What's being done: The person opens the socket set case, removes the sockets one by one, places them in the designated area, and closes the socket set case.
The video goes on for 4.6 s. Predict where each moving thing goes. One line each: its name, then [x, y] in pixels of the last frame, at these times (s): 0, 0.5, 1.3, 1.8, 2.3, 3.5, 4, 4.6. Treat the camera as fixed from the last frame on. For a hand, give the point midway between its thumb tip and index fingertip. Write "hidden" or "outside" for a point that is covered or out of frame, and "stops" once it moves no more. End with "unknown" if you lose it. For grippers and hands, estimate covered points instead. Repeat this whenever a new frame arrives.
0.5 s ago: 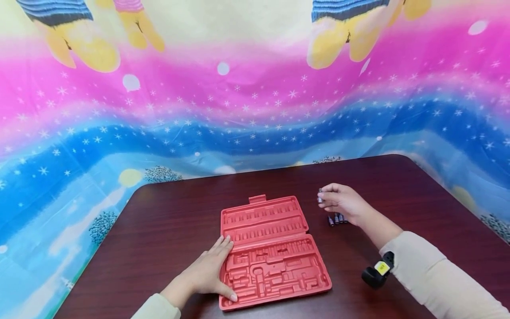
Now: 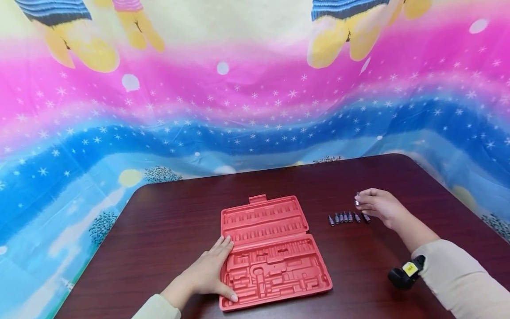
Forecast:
red plastic socket case: [269, 253] [269, 253] [269, 253] [269, 253] [269, 253] [269, 253] [265, 243] [261, 240]
small metal bit socket: [357, 200] [375, 211] [372, 215] stops
right hand: [359, 197] [375, 209] [376, 215] [376, 215] [368, 202] [297, 199] [295, 187] [298, 189]

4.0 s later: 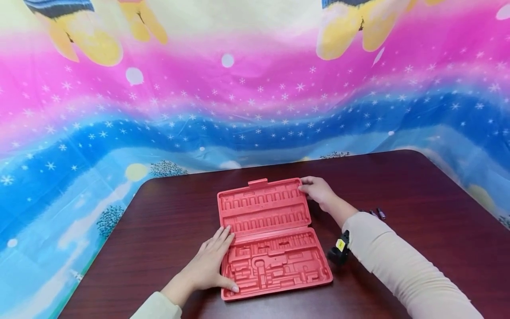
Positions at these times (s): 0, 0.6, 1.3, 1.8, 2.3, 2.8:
red plastic socket case: [270, 240] [266, 237] [267, 245] [270, 255] stops
left hand: [239, 260] [236, 259] [212, 227] [230, 237] [249, 261] [271, 278]
right hand: [301, 184] [304, 186] [312, 207] [314, 223] [312, 242] [308, 261]

